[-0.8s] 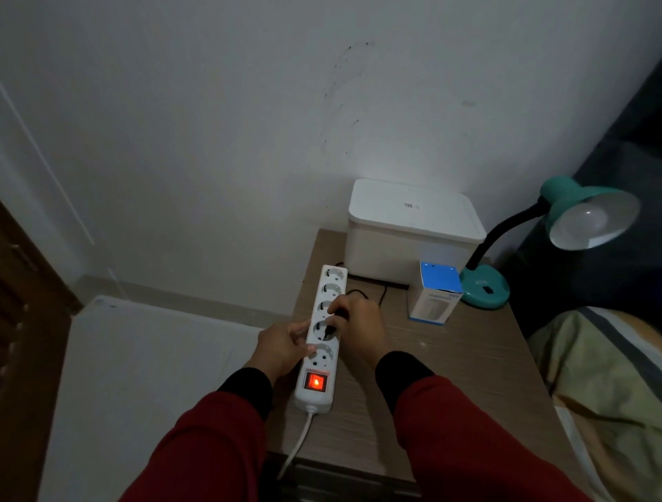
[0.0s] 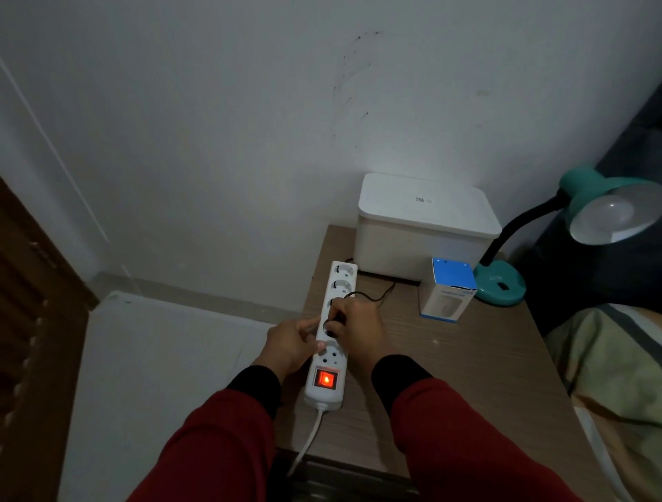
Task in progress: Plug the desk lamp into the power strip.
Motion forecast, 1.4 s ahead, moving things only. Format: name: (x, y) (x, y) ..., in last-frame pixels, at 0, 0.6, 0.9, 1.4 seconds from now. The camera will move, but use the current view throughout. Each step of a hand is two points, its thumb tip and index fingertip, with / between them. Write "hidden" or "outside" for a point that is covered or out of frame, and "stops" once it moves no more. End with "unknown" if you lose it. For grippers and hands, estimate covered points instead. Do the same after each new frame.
left hand: (327, 340)/(324, 312) (328, 343)/(323, 326) (328, 331)/(311, 321) (413, 275)/(398, 263)
right hand: (329, 321)/(331, 319) (358, 333)/(346, 285) (396, 335)/(404, 315) (494, 305)/(502, 291)

